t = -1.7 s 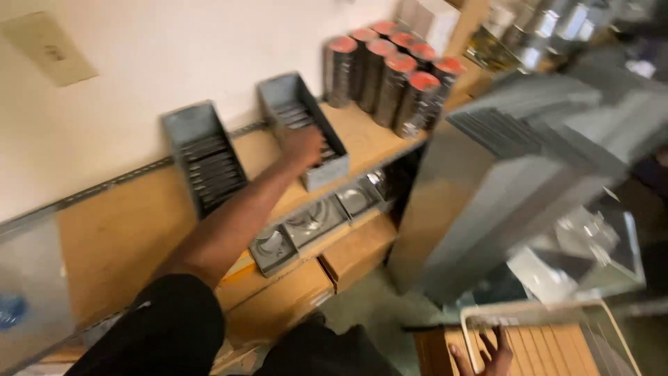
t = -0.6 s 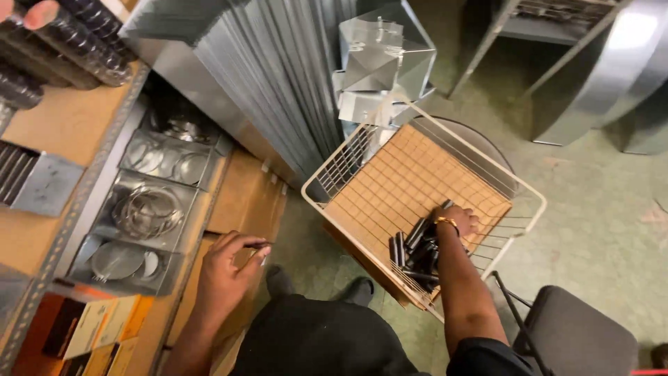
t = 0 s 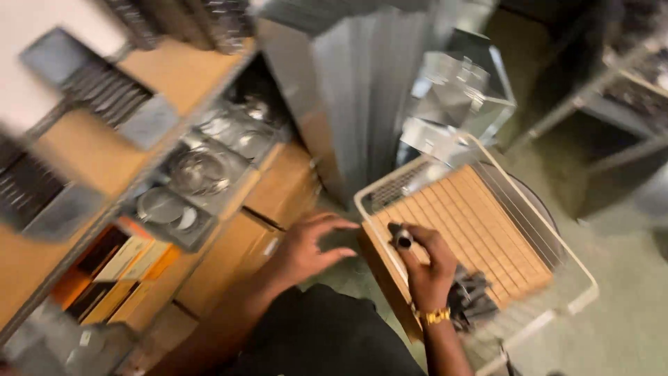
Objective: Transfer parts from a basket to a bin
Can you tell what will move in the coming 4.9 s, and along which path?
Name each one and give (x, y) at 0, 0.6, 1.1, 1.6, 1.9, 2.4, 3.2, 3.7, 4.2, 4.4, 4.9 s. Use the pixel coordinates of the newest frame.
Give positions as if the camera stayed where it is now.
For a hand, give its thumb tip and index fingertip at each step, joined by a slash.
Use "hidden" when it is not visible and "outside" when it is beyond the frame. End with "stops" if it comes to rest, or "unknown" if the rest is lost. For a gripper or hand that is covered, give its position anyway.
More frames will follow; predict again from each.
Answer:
short black metal pipe nipple: (400, 236) (253, 209) (56, 39) hidden hidden hidden hidden hidden hidden hidden hidden
short black metal pipe nipple: hidden hidden hidden hidden hidden hidden (482, 280) (380, 249) (100, 188) outside (65, 172)
left hand: (354, 256)/(355, 228) (244, 226)/(240, 206) (73, 54)/(44, 55) (89, 51)/(100, 54) (69, 48)/(75, 44) (345, 223)/(347, 230) (402, 265)/(399, 248) (377, 259)/(382, 239) (90, 212)/(105, 178) outside (51, 183)/(58, 179)
right hand: (396, 241)/(405, 232) (271, 236)/(271, 209) (289, 209)/(288, 191) (300, 213)/(302, 194) (321, 224)/(328, 207) (444, 288)/(458, 293) (454, 283)/(489, 275) (392, 253)/(386, 219) (293, 186)/(280, 192) (283, 174)/(277, 185) (272, 165)/(272, 180)

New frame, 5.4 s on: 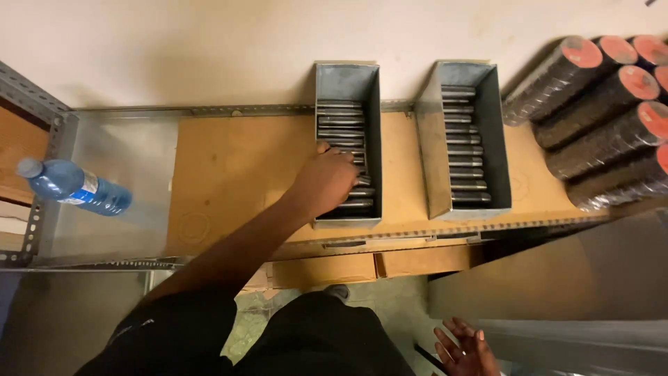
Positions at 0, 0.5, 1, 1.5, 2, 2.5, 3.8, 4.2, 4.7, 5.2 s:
short black metal pipe nipple: hidden hidden hidden outside outside outside (357, 157) (359, 163) hidden hidden
left hand: (349, 181)/(341, 191) (400, 200)/(406, 199) outside outside outside outside (336, 168)/(347, 155) (337, 165)/(338, 174) (462, 249)/(461, 242) outside
right hand: (481, 331)/(455, 320) outside/(486, 375) outside outside outside outside (455, 306)/(462, 289) (463, 321)/(471, 305) outside outside

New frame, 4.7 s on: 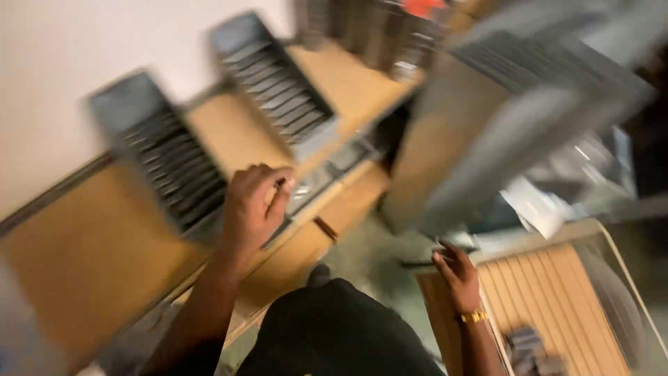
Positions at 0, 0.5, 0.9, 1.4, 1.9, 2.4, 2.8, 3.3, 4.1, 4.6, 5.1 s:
short black metal pipe nipple: hidden hidden (522, 337) (516, 332) (540, 334) (386, 256) (160, 153) (186, 158) hidden hidden hidden
left hand: (291, 182)/(293, 176) (490, 306)/(497, 299) (508, 329)/(509, 305) (499, 322)/(500, 300) (522, 339)/(542, 314) (389, 268)/(390, 244) (168, 164)/(156, 146) (171, 168)/(177, 165) (474, 319)/(476, 317) (491, 341)/(532, 340) (491, 338)/(534, 345)
right hand: (436, 257)/(439, 243) (518, 338)/(527, 335) (506, 346)/(527, 322) (504, 342)/(519, 329) (543, 351)/(555, 309) (437, 300)/(430, 242) (399, 248)/(398, 208) (412, 246)/(412, 213) (491, 350)/(501, 346) outside outside

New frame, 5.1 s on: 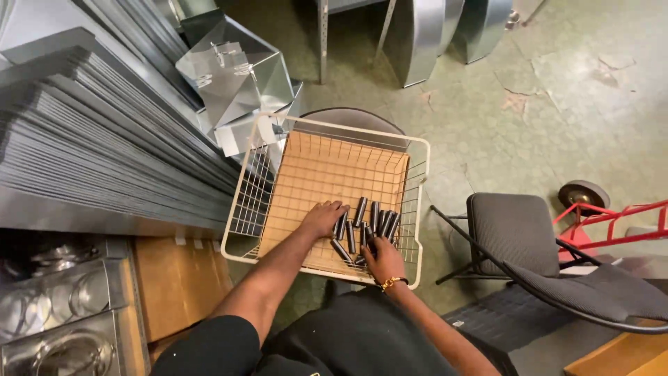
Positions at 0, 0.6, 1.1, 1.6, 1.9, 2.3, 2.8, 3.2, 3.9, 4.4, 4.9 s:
short black metal pipe nipple: (371, 240) (314, 245) (151, 318) outside outside outside hidden hidden hidden hidden hidden
short black metal pipe nipple: hidden hidden hidden hidden hidden hidden hidden hidden (340, 229) (337, 227) (239, 289)
left hand: (330, 240)/(348, 208) (314, 280)/(305, 223) (154, 339)/(146, 317) outside outside outside outside (276, 280)/(260, 249) (298, 274)/(279, 245) (298, 274)/(278, 247) (232, 339)/(201, 308)
right hand: (360, 248)/(371, 249) (317, 252)/(311, 254) (176, 328)/(180, 328) outside outside outside/(65, 360) (217, 311)/(215, 289) (332, 254)/(342, 243) (340, 240)/(332, 219) (335, 223)/(333, 221) (246, 287)/(240, 283)

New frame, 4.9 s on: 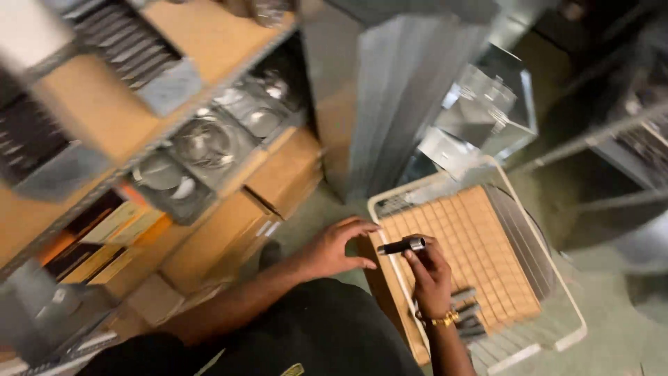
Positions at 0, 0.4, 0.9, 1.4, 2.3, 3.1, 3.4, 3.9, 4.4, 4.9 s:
short black metal pipe nipple: (401, 247) (268, 215) outside (23, 95) hidden hidden hidden hidden hidden hidden
short black metal pipe nipple: hidden hidden hidden hidden hidden (463, 292) (461, 292) (366, 230) (130, 105) outside
left hand: (373, 268)/(379, 229) (261, 226)/(257, 209) outside (9, 108)/(25, 112) (363, 255)/(365, 245) (394, 281)/(402, 252) (399, 281)/(407, 249) (341, 253)/(348, 222) (141, 113)/(138, 95) (94, 6)/(90, 1)
right hand: (408, 252)/(405, 244) (278, 223)/(279, 217) (247, 183)/(243, 175) (281, 176)/(278, 159) (406, 269)/(413, 272) (453, 288)/(471, 296) (462, 287)/(471, 298) (364, 236)/(383, 213) (257, 194)/(265, 162) (277, 177)/(285, 161)

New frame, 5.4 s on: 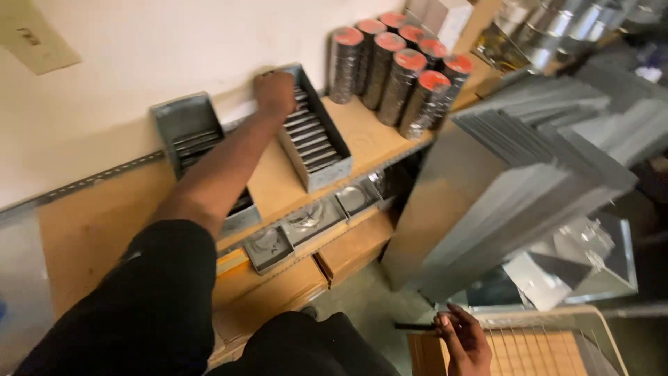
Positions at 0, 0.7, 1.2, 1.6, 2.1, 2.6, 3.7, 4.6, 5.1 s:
short black metal pipe nipple: hidden hidden outside outside outside (323, 249) (198, 140) hidden hidden
left hand: (296, 106)/(288, 89) outside outside outside outside (319, 264)/(322, 248) (190, 143)/(198, 148) outside outside
right hand: (444, 322)/(450, 305) outside outside outside outside (400, 322)/(407, 302) (404, 275)/(405, 268) outside outside

